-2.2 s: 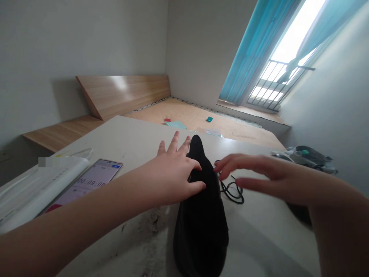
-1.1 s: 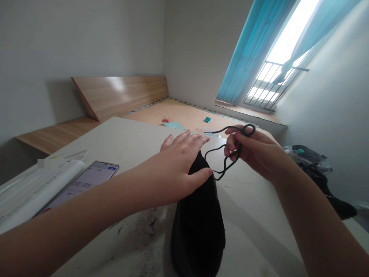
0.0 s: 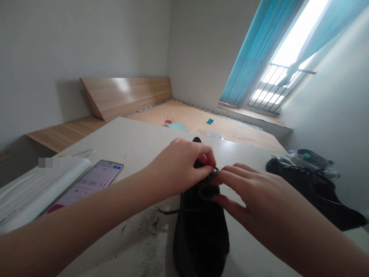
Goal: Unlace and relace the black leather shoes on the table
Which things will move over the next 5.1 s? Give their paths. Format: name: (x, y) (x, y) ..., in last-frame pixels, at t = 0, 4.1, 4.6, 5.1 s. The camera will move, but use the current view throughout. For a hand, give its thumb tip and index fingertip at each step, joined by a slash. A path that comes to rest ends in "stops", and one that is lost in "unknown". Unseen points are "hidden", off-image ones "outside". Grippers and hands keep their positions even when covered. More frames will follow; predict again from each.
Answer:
black leather shoe: (197, 227) (151, 124) stops
black leather shoe: (317, 192) (262, 202) (207, 217) (198, 220)
black shoelace: (306, 172) (260, 159) (214, 180) (221, 186)
black insole: (208, 212) (144, 108) stops
left hand: (209, 168)/(212, 170) (212, 140)/(227, 129) (202, 181)/(196, 183) (208, 202)/(202, 193)
right hand: (220, 193)/(217, 188) (278, 243)/(283, 230) unknown

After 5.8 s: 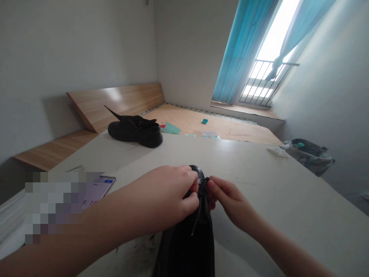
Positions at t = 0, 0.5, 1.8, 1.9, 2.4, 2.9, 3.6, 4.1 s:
black shoelace: (203, 196) (207, 188) (194, 198) (191, 192) (197, 199) (205, 208) (209, 211) (202, 195)
left hand: (197, 196)/(190, 203) (196, 201)/(192, 200) (218, 155)/(195, 192) (209, 120)/(183, 170) (192, 188)/(183, 199) (200, 201)/(191, 205) (220, 166)/(188, 194) (194, 193)/(180, 192)
right hand: (205, 180)/(205, 198) (238, 153)/(241, 165) (209, 214)/(201, 202) (206, 217)/(196, 204) (213, 194)/(220, 210) unknown

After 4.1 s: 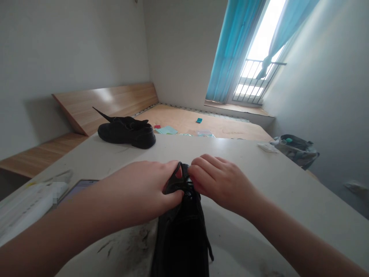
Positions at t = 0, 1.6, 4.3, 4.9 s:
black leather shoe: (183, 227) (190, 217) (184, 215) (183, 216)
black shoelace: (191, 192) (197, 195) (203, 210) (195, 185)

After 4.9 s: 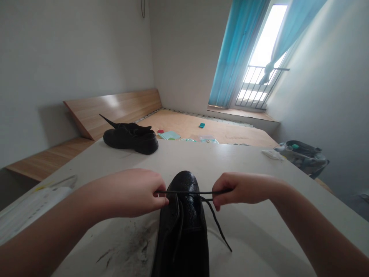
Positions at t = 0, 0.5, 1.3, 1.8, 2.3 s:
black leather shoe: (182, 227) (182, 227) (182, 227) (182, 227) (194, 263)
black shoelace: (195, 194) (206, 140) (194, 184) (194, 169) (215, 186)
right hand: (215, 204)/(220, 210) (236, 137)/(250, 152) (200, 199)/(216, 212) (191, 181)/(196, 190) (196, 173)/(193, 178)

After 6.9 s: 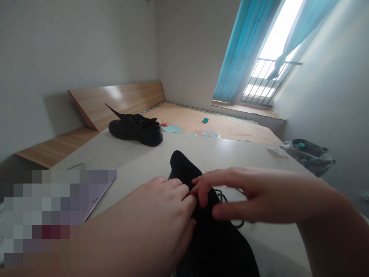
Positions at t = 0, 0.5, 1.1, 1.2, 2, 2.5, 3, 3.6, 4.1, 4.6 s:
black leather shoe: (187, 260) (192, 260) (192, 259) (192, 259) (191, 260) (191, 261) (188, 255) (183, 238) (184, 242) (184, 236)
black shoelace: (229, 208) (239, 211) (230, 200) (231, 202) (216, 176) (218, 181) (233, 145) (167, 213) (161, 249) (164, 244)
black insole: (210, 223) (213, 218) (212, 216) (212, 216) (211, 217) (211, 217) (214, 221) (209, 214) (209, 224) (196, 192)
left hand: (193, 223)/(192, 223) (201, 230)/(194, 216) (197, 230)/(192, 215) (198, 230)/(193, 215) (198, 230)/(193, 213) (198, 227)/(194, 212) (224, 204)/(209, 178) (199, 148)/(215, 156) (196, 194)/(192, 209) (169, 218)/(167, 220)
right hand: (210, 208)/(204, 206) (220, 200)/(212, 188) (211, 185)/(209, 167) (214, 204)/(202, 169) (208, 169)/(206, 162) (204, 173)/(203, 169) (241, 132)/(242, 117) (200, 226)/(182, 211) (206, 208)/(204, 219) (199, 233)/(190, 248)

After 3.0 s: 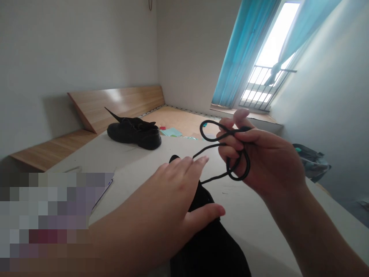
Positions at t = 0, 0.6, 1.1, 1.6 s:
black leather shoe: (182, 262) (176, 244) (177, 248) (178, 242)
black shoelace: (227, 151) (161, 219) (155, 256) (158, 251)
black insole: (209, 227) (202, 220) (204, 230) (192, 198)
left hand: (219, 210)/(205, 183) (195, 155)/(210, 162) (191, 200)/(187, 215) (164, 224)/(163, 226)
right hand: (234, 139)/(236, 125) (193, 232)/(176, 217) (201, 214)/(199, 225) (194, 240)/(184, 255)

